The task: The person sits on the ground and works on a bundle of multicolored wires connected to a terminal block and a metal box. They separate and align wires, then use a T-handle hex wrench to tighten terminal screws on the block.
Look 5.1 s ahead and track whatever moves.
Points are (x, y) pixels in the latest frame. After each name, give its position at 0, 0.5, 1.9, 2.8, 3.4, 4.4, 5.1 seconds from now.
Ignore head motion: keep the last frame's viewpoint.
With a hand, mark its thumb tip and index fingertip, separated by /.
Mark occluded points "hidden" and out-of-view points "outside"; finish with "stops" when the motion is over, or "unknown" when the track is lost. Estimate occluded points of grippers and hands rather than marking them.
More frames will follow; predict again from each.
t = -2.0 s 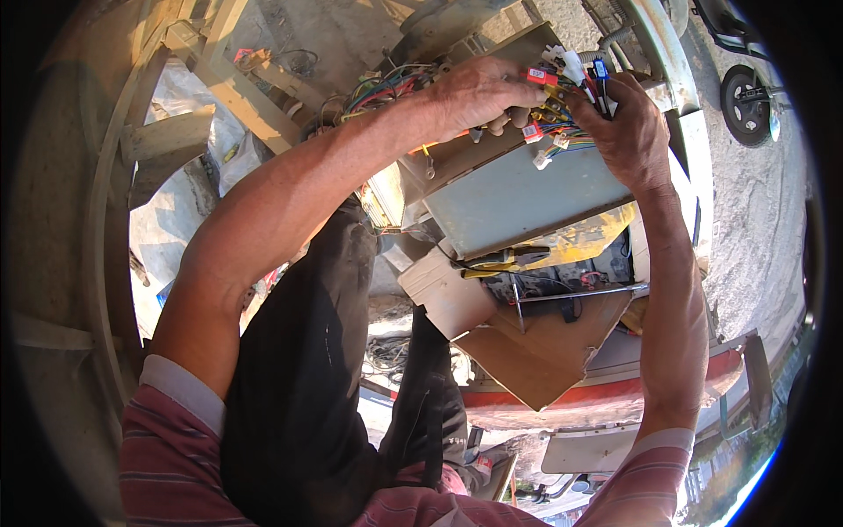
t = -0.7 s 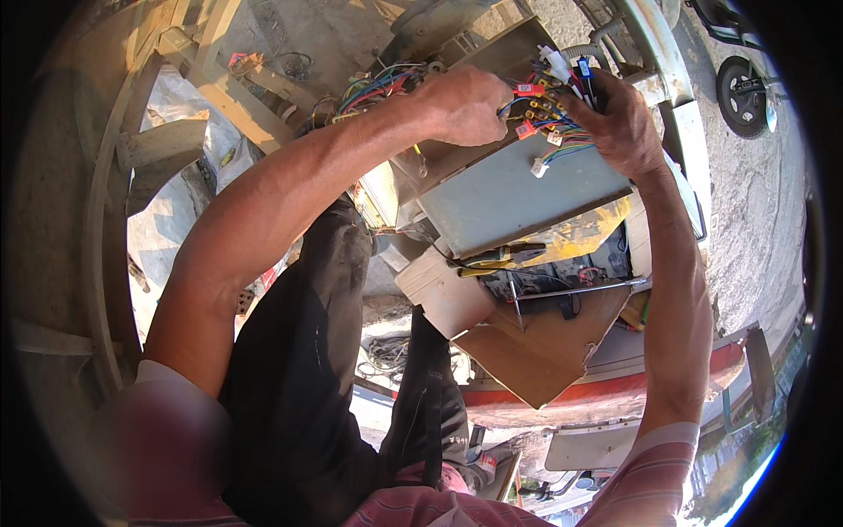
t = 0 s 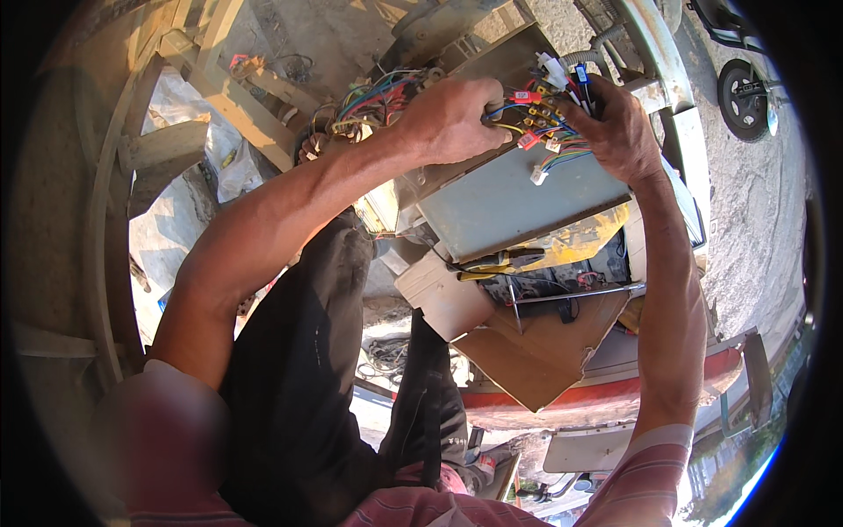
cable with yellow, green and blue leads: (499, 116) (503, 93) (523, 82) hidden hidden (493, 114) (505, 108)
left hand: (500, 128)/(491, 109) (496, 95)/(493, 93) (530, 84)/(515, 79) (531, 94)/(520, 86) (543, 105)/(532, 92) (545, 103)/(525, 101) (547, 103)/(533, 100)
right hand: (563, 102)/(575, 97) (565, 96)/(575, 96) (569, 84)/(580, 92) (559, 106)/(571, 98) (560, 111)/(571, 100) (610, 107)/(589, 94) (558, 110)/(560, 98)

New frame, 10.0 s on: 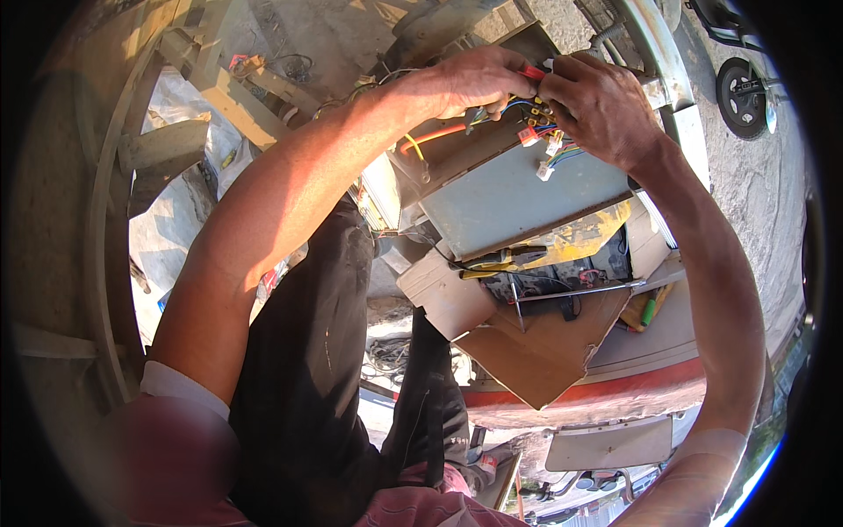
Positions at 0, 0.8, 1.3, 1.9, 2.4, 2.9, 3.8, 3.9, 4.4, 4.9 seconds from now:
metal T-handle wrench: (569, 292) (569, 292) (569, 292) (569, 292) (569, 292) (567, 292) (507, 152) (491, 127) (403, 80) (412, 88)
left hand: (535, 93)/(537, 93) (542, 90)/(538, 95) (490, 62)/(495, 54) (309, 131)/(333, 112) (348, 229)/(368, 203) (397, 212)/(413, 194) (423, 191)/(455, 159) (388, 158)/(433, 140) (244, 130)/(317, 124) (273, 116)/(323, 119)
right hand: (556, 101)/(555, 91) (553, 99)/(560, 89) (584, 249)/(588, 232) (531, 364)/(536, 353) (561, 309)/(563, 306) (573, 283)/(562, 292) (576, 123)/(525, 145) (553, 103)/(513, 133) (556, 67)/(563, 60) (567, 84)/(566, 52)

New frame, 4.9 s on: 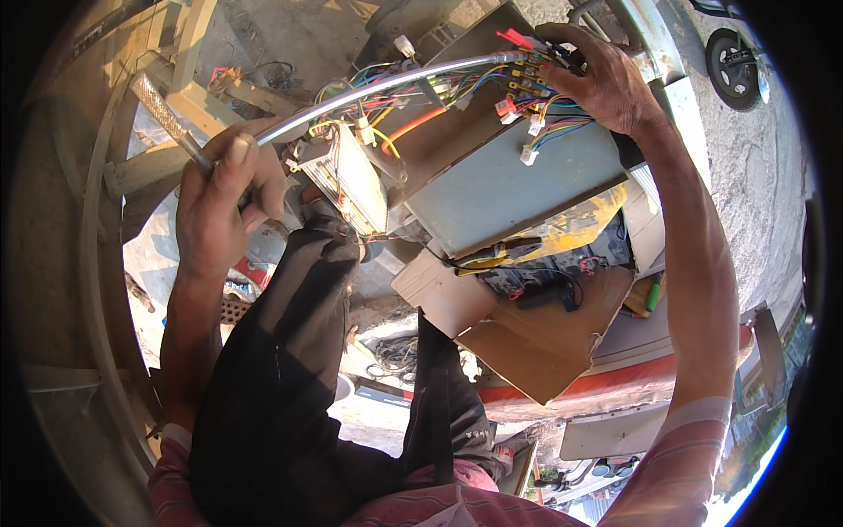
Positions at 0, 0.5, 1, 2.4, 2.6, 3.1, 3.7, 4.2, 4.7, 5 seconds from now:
metal T-handle wrench: (375, 87) (383, 68) (351, 20) (417, 21) (432, 14) (413, 32) (399, 34) (339, 31) (361, 53) (411, 66)
left hand: (232, 136)/(288, 130) (243, 100)/(308, 108) (190, 15)/outside (229, 120)/(231, 24) (196, 191)/(228, 40) (251, 170)/(242, 99) (246, 142)/(256, 59) (195, 84)/(229, 16) (165, 161)/(230, 95) (223, 144)/(288, 93)

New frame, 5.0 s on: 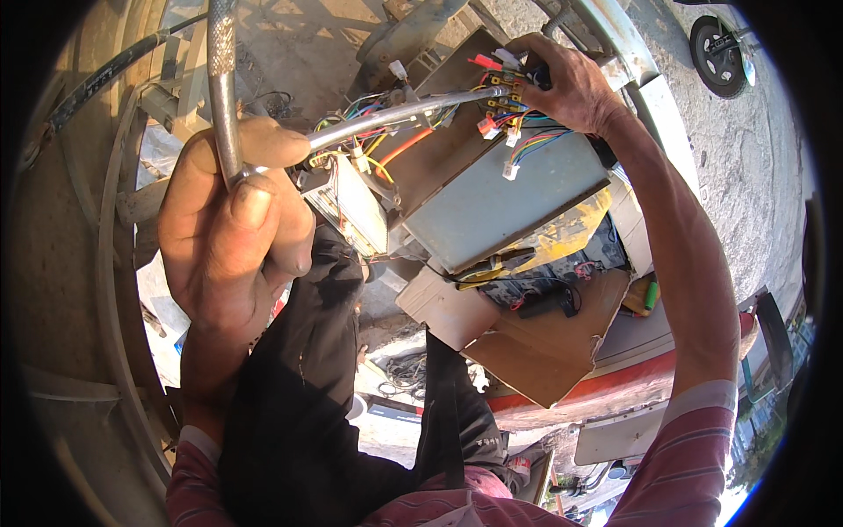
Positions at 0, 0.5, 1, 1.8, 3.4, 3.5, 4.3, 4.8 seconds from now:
left hand: (242, 188)/(288, 141) (216, 166)/(270, 116) (269, 156)/(270, 96) (264, 184)/(272, 108) (272, 184)/(262, 113) (266, 174)/(255, 104) (292, 232)/(287, 187) (273, 191)/(286, 139)

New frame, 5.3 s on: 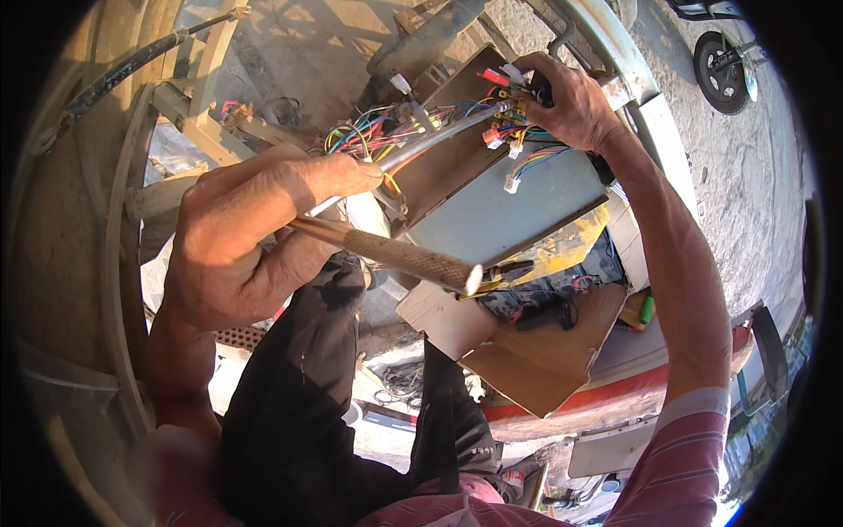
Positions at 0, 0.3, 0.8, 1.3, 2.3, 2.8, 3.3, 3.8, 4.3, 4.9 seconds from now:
metal T-handle wrench: (408, 152) (384, 134) (390, 140) (392, 160) (386, 142) (383, 135) (388, 145) (388, 131) (401, 148) (395, 151)
left hand: (334, 212)/(357, 177) (258, 183)/(277, 161) (287, 182)/(300, 166) (306, 228)/(326, 164) (282, 228)/(261, 156) (267, 186)/(290, 155) (285, 204)/(283, 151) (294, 223)/(295, 167) (271, 208)/(306, 164) (275, 209)/(288, 154)

